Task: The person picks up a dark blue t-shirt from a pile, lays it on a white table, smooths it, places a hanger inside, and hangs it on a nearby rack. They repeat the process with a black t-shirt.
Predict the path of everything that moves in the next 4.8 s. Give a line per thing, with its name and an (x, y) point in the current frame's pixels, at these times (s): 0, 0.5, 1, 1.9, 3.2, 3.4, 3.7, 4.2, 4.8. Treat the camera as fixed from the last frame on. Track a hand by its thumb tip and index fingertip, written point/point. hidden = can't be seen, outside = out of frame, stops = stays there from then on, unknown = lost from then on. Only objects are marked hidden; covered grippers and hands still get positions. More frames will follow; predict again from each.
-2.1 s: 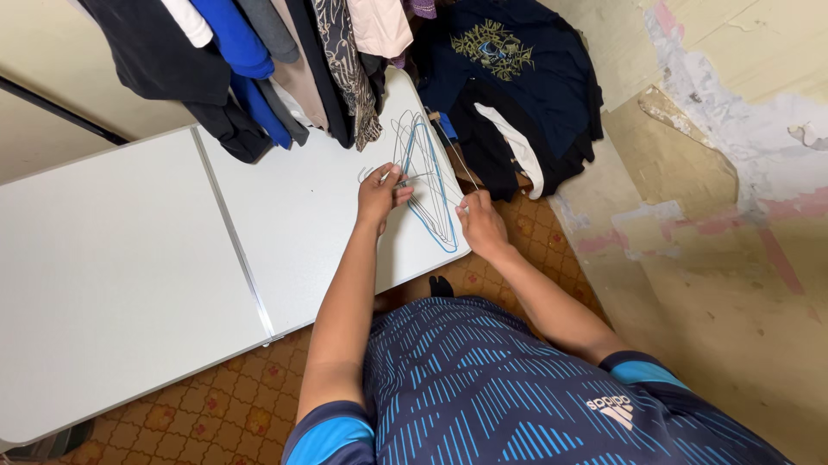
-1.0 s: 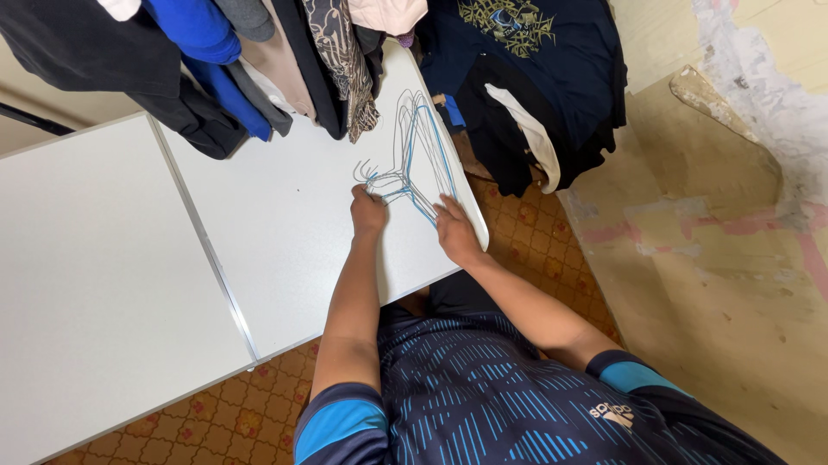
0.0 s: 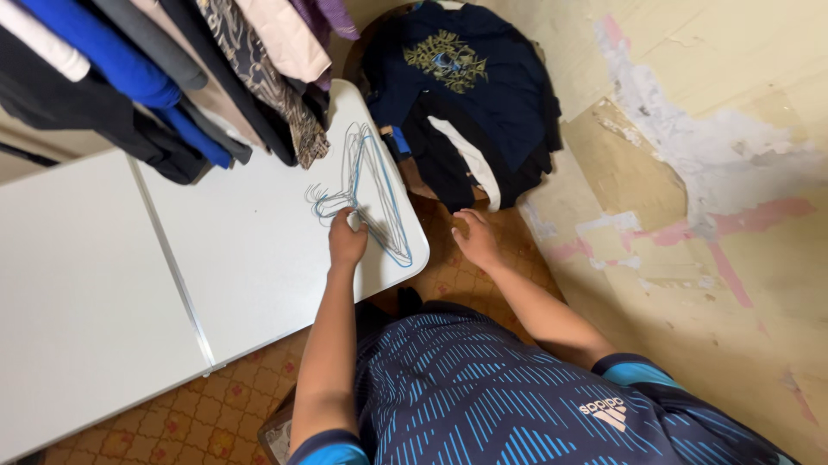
dark blue t-shirt: (463, 75) (463, 75) (463, 75) (463, 75) (504, 106) (524, 109) (530, 128) (552, 168) (508, 224)
left hand: (363, 223)/(351, 207) (439, 170)/(437, 159) (465, 128)/(462, 119) (470, 89)/(463, 84) (499, 60)/(494, 56) (527, 81)/(529, 69) (542, 105)/(542, 84) (556, 200)/(544, 160) (518, 244)/(512, 222)
right hand: (454, 229)/(456, 214) (515, 174)/(521, 162) (523, 122)/(524, 116) (511, 53)/(516, 35) (578, 62)/(575, 67) (562, 95)/(573, 56) (563, 121)/(564, 108) (606, 146)/(598, 134) (534, 247)/(527, 230)

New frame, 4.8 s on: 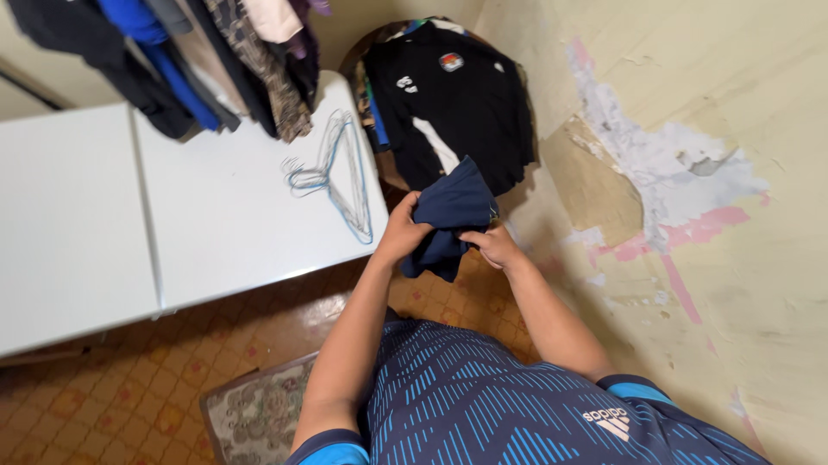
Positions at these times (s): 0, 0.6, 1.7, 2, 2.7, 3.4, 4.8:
dark blue t-shirt: (449, 217) (298, 227) (117, 237) (80, 236) outside outside outside
left hand: (438, 221)/(436, 200) (263, 239)/(258, 210) (83, 227)/(82, 213) (20, 226)/(31, 198) outside outside outside
right hand: (462, 234)/(458, 217) (323, 238)/(315, 213) (119, 293)/(97, 275) (120, 236)/(109, 222) (31, 200)/(50, 198) outside (35, 252)/(54, 254)

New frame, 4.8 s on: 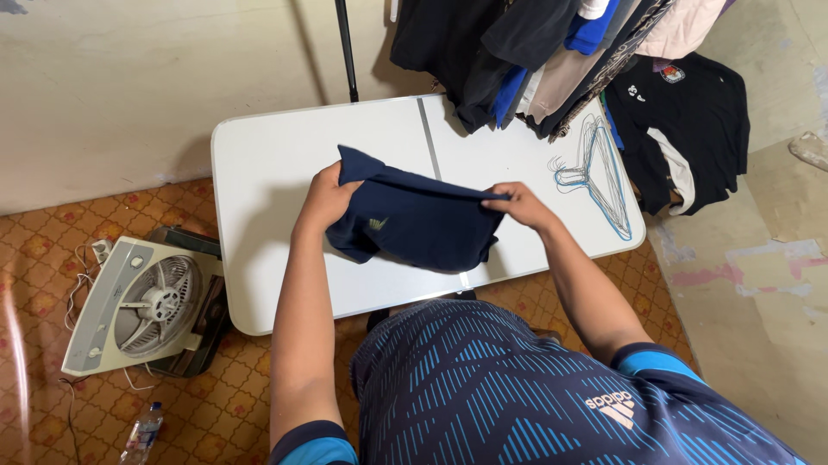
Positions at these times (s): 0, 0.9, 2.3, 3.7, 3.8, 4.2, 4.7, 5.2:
dark blue t-shirt: (417, 217) (407, 237) (437, 308) (448, 194) (445, 193) (450, 199) (446, 206) (441, 201)
left hand: (360, 179)/(362, 166) (338, 201)/(336, 193) (324, 279)/(334, 269) (363, 125)/(351, 130) (368, 137)/(344, 137) (392, 207)/(376, 187) (371, 255)/(346, 237) (379, 249)/(372, 246)
right hand: (483, 205)/(494, 209) (477, 245)/(488, 219) (570, 277)/(577, 273) (545, 135)/(554, 124) (541, 145)/(550, 130) (502, 214)/(513, 193) (515, 260)/(524, 244) (527, 290)/(523, 273)

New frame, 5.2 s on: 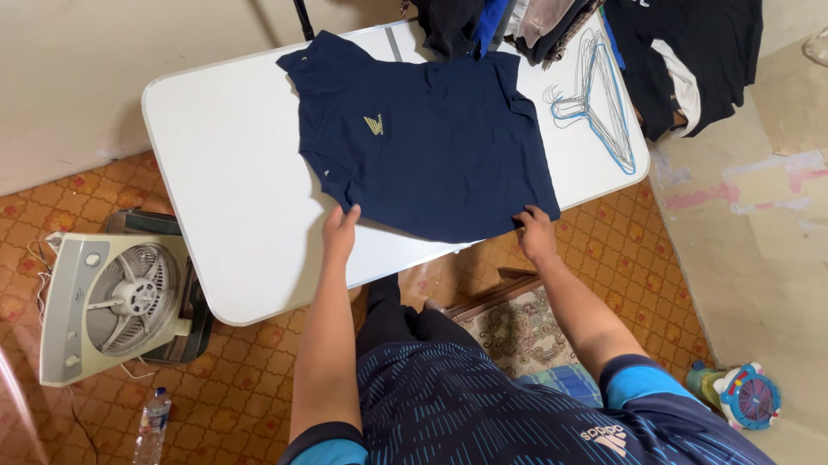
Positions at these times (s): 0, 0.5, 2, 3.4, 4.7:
dark blue t-shirt: (420, 145) (415, 132) (423, 165) (437, 151) (448, 169)
left hand: (357, 206)/(350, 203) (350, 142)/(318, 133) (360, 230)/(363, 219) (419, 193)/(396, 176) (444, 227)/(411, 206)
right hand: (519, 232)/(514, 214) (547, 178)/(549, 173) (519, 225)/(523, 215) (479, 128)/(479, 101) (530, 191)/(533, 167)

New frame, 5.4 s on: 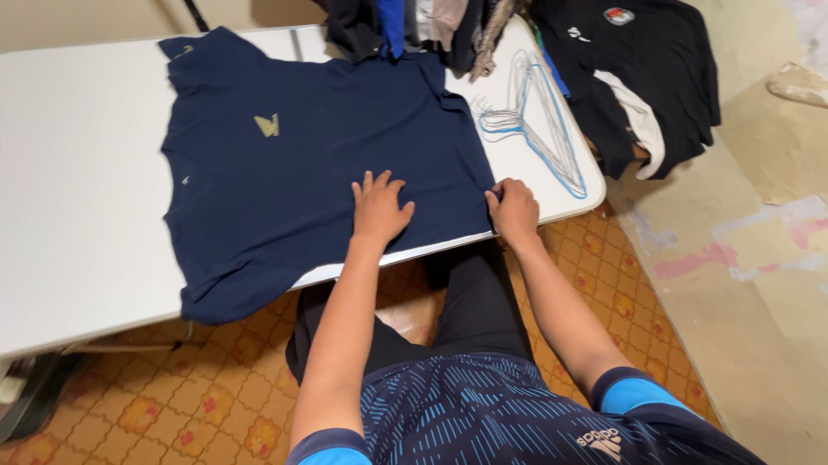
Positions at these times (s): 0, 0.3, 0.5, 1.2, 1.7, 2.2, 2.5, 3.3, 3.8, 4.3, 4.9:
dark blue t-shirt: (317, 168) (319, 164) (316, 169) (319, 168) (318, 164) (318, 165) (316, 164) (310, 163) stops
left hand: (411, 204)/(401, 181) (438, 203)/(421, 175) (437, 205)/(420, 175) (467, 167)/(467, 175) (435, 165)/(424, 166) (387, 177)/(376, 184) (396, 182)/(375, 158) (356, 152)/(358, 143) (353, 174)/(344, 159) (335, 163)/(299, 141) (328, 199)/(316, 155)
right hand: (487, 193)/(498, 189) (495, 197)/(505, 195) (498, 200)/(504, 191) (484, 186)/(486, 184) (498, 198)/(503, 194) (446, 185)/(447, 155) (435, 159)/(430, 130) (387, 116)/(392, 83) (379, 137)/(370, 120) (339, 116)/(331, 88) (373, 151)/(366, 124)

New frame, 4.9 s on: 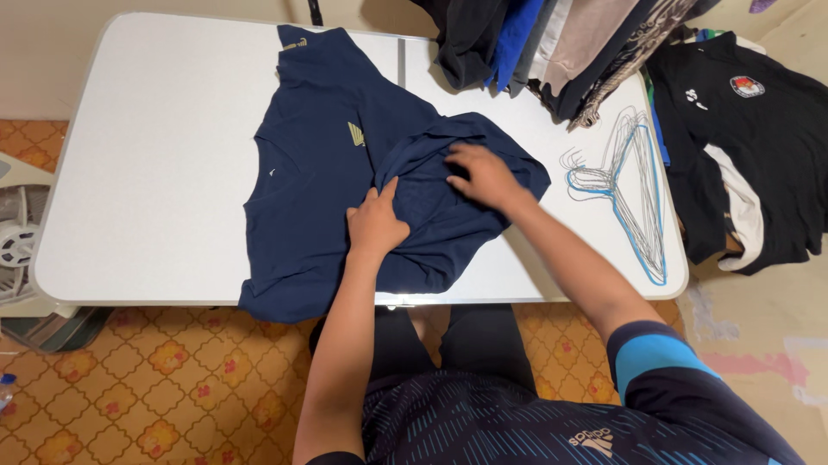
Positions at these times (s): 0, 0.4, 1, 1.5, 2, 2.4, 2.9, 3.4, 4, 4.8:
silver wire hanger: hidden hidden hidden hidden (647, 190) (646, 196) (554, 210) (497, 224) (490, 201) (469, 189)
left hand: (393, 227)/(392, 178) (395, 232)/(396, 185) (536, 224)/(539, 203) (574, 201)/(575, 175) (596, 189)/(582, 175) (570, 182)/(563, 191) (496, 231)/(488, 238) (419, 209)/(417, 198) (421, 176)/(435, 152) (404, 215)/(396, 197)
right hand: (448, 185)/(447, 155) (471, 234)/(475, 197) (600, 234)/(607, 224) (646, 231)/(648, 231) (662, 229)/(666, 229) (654, 238)/(664, 236) (566, 256)/(589, 229) (532, 263)/(541, 235) (522, 231)/(529, 201) (488, 228)/(506, 196)

